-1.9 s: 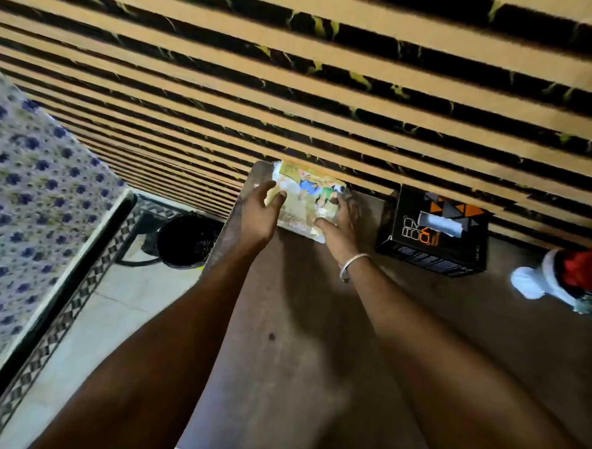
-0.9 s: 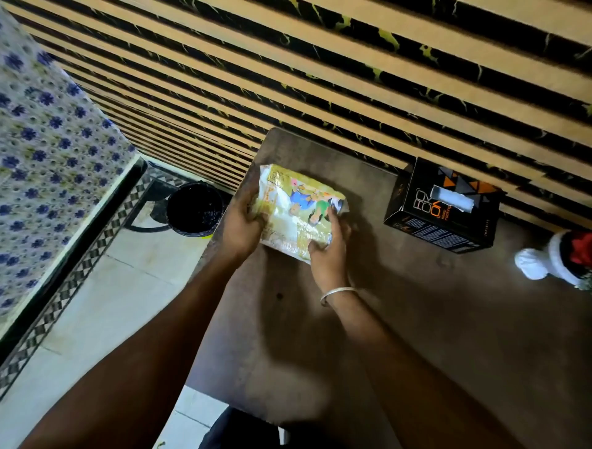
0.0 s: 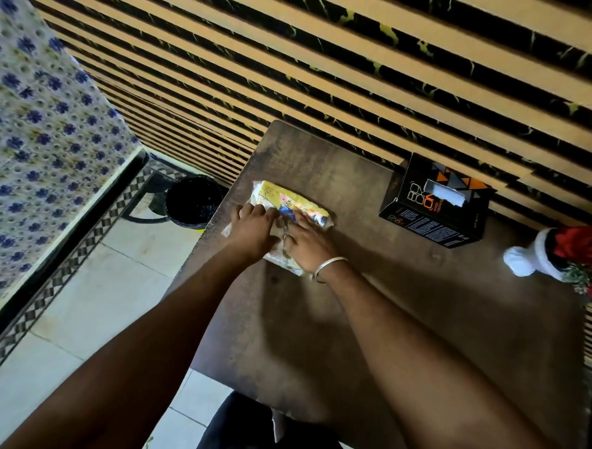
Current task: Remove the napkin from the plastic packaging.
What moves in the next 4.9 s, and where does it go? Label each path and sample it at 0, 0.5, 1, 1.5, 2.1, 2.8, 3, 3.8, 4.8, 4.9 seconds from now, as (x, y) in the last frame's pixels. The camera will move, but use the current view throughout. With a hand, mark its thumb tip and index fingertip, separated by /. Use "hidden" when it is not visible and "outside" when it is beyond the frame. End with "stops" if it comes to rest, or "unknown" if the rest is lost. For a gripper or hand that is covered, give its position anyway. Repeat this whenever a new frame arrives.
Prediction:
clear and yellow plastic packaging: (285, 218) (273, 240) (264, 279) (277, 303) (279, 294) (277, 290) (275, 287) (253, 241) (257, 238) (267, 234)
stack of white napkins with orange border: (280, 227) (269, 230) (267, 231) (269, 230) (269, 233) (270, 231) (270, 230) (266, 234) (271, 231) (272, 234)
left hand: (278, 237)/(277, 213) (240, 272)/(248, 267) (233, 280)/(233, 276) (264, 277)/(260, 290) (271, 305)/(278, 315) (272, 266)/(277, 269) (269, 262)/(268, 264) (275, 247)/(265, 242) (283, 247)/(278, 237) (275, 249)/(267, 240)
right hand: (288, 234)/(287, 216) (286, 240)/(282, 223) (268, 287)/(266, 286) (275, 270)/(276, 270) (285, 283)/(272, 260) (293, 285)/(269, 264) (288, 289)/(264, 262) (270, 211)/(288, 198) (289, 200)/(289, 196) (297, 201)/(297, 198)

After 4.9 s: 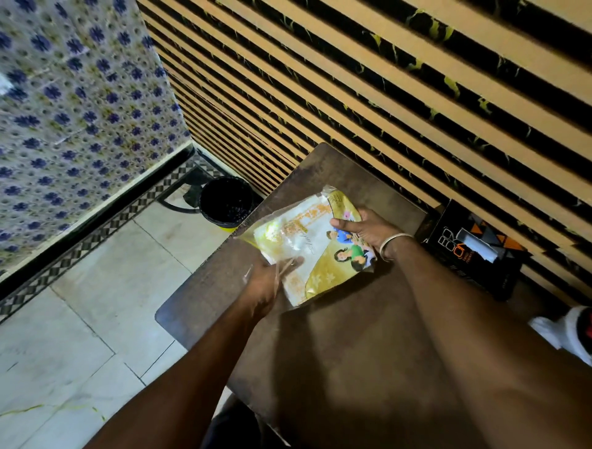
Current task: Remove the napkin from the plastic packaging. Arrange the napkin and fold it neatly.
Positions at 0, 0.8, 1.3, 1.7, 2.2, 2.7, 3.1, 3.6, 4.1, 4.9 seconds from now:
clear and yellow plastic packaging: (310, 243) (320, 232) (336, 235) (363, 225) stops
stack of white napkins with orange border: (299, 246) (226, 212) (221, 224) (207, 245) (240, 270) (252, 278) (266, 289) (272, 287) (290, 284) (292, 273)
single white napkin with orange border: hidden (297, 224) (297, 224) (298, 228) (324, 229) (319, 226) (285, 278) (282, 281) hidden hidden
left hand: (300, 261)/(294, 252) (223, 235)/(231, 228) (223, 240)/(221, 234) (207, 260)/(207, 252) (238, 282)/(236, 266) (250, 290)/(246, 275) (256, 296)/(264, 282) (269, 278)/(272, 276) (280, 292)/(282, 273) (283, 285)/(287, 267)
right hand: (330, 221)/(330, 218) (350, 227)/(357, 226) (337, 217)/(355, 200) (292, 272)/(285, 248) (331, 271)/(327, 261) (327, 248)/(325, 240) (274, 311)/(261, 297) (263, 322)/(254, 301) (305, 289)/(306, 269) (307, 293)/(318, 269)

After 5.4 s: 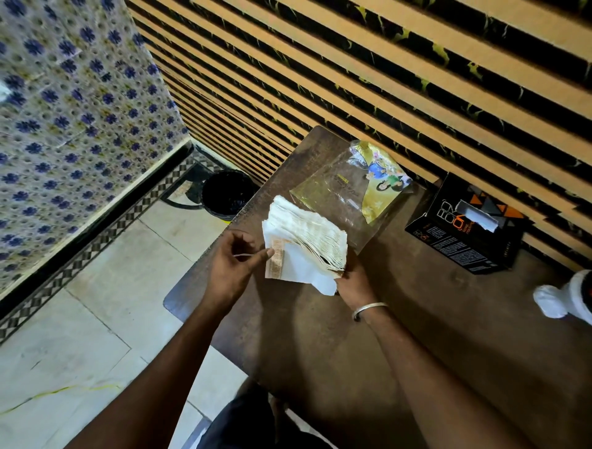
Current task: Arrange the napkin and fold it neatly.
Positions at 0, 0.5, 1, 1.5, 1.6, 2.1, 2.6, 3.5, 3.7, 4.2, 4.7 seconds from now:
stack of white napkins with orange border: (304, 243) (304, 244) (304, 244) (306, 245) (306, 245) (307, 255) (313, 287) (301, 282) stops
left hand: (272, 251)/(253, 245) (278, 244)/(257, 227) (280, 247)/(269, 237) (278, 250)/(271, 246) (279, 247)/(267, 240) (273, 235)/(273, 234) (286, 243)/(269, 230) (282, 276)/(267, 253) (281, 269)/(269, 242) (277, 259)/(277, 245) (281, 263)/(280, 258)
right hand: (323, 262)/(326, 239) (323, 261)/(327, 239) (333, 276)/(330, 250) (327, 269)/(328, 242) (331, 271)/(330, 245) (317, 270)/(323, 252) (321, 288)/(321, 279) (311, 277)/(323, 270) (318, 270)/(338, 238) (293, 251)/(288, 237) (299, 254)/(292, 248)

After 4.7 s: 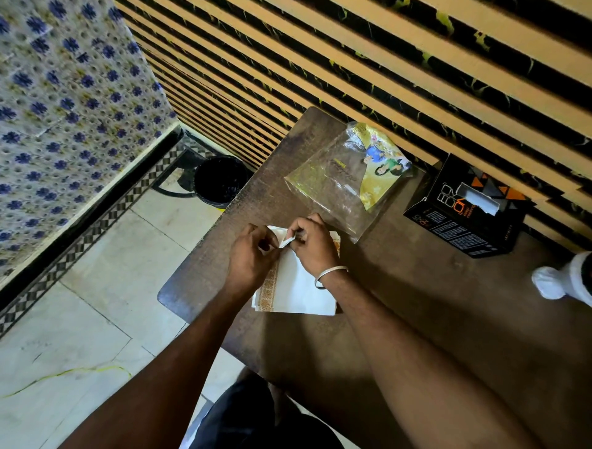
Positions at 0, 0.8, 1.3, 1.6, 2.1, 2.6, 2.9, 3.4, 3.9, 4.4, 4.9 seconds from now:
left hand: (277, 253)/(276, 248) (275, 249)/(275, 244) (272, 243)/(272, 239) (266, 242)/(264, 236) (278, 239)/(274, 235) (277, 234)/(276, 235) (272, 231)/(271, 234) (271, 228)/(263, 209) (283, 250)/(263, 225) (276, 265)/(261, 234) (265, 275)/(256, 236)
right hand: (296, 244)/(288, 238) (282, 237)/(288, 235) (283, 236)/(284, 239) (285, 237)/(286, 239) (288, 232)/(284, 238) (285, 239)/(282, 239) (287, 249)/(280, 240) (299, 241)/(294, 223) (325, 277)/(349, 244) (326, 281)/(342, 248) (327, 275)/(339, 241)

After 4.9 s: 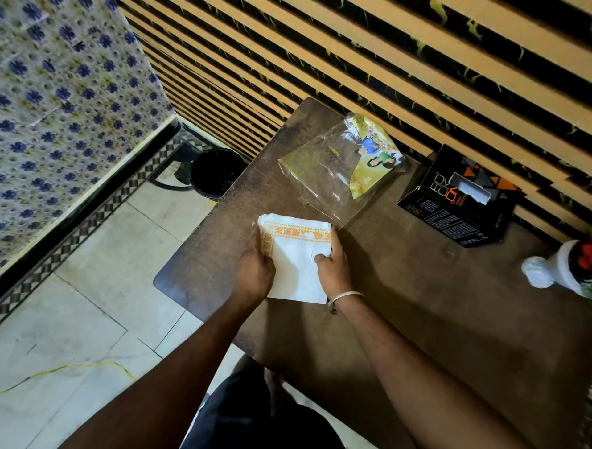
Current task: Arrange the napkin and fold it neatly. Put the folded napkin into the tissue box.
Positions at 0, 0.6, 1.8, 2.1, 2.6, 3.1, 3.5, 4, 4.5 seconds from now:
black and orange tissue box: (460, 196) (460, 196) (460, 196) (460, 196) (460, 196) (460, 196) (458, 199) (455, 260) (445, 289)
left hand: (260, 260)/(252, 223) (292, 248)/(279, 220) (293, 302)/(246, 238) (283, 292)/(243, 243) (301, 284)/(251, 236) (428, 208)/(397, 176) (451, 197)/(445, 179) (440, 281)/(425, 246) (430, 324)/(421, 281)
right hand: (322, 262)/(334, 228) (303, 258)/(318, 230) (297, 313)/(334, 244) (307, 294)/(337, 240) (303, 293)/(352, 239) (490, 241)/(520, 252) (510, 217)/(502, 223) (500, 305)/(508, 291) (486, 341)/(498, 325)

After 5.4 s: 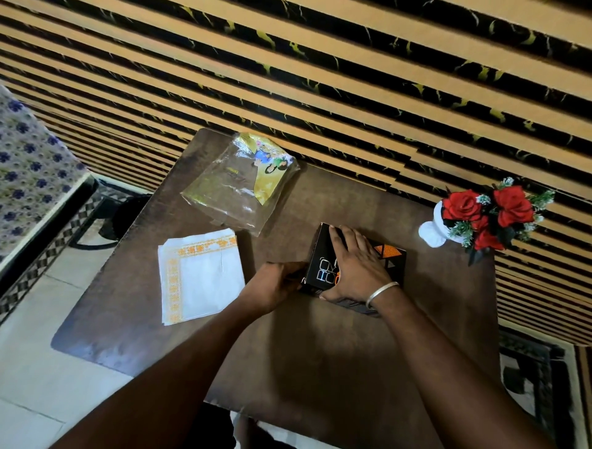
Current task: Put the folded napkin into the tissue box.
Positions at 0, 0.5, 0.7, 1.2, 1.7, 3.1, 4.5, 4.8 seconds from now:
stack of white napkins with orange border: (201, 277) (201, 277) (201, 277) (201, 277) (201, 277) (204, 275) (219, 247) (281, 244)
black and orange tissue box: (354, 270) (361, 273) (361, 272) (362, 271) (365, 272) (365, 271) (366, 274) (360, 286)
left hand: (298, 285)/(311, 263) (273, 278)/(270, 272) (274, 272)/(267, 263) (298, 287)/(300, 297) (324, 303)/(304, 279) (198, 276)/(160, 281) (208, 277)/(205, 267) (265, 256)/(270, 254)
right hand: (320, 297)/(333, 224) (328, 303)/(334, 229) (312, 280)/(322, 240) (316, 259)/(324, 228) (307, 284)/(323, 222) (318, 305)/(329, 228) (319, 308)/(328, 230) (312, 316)/(319, 245)

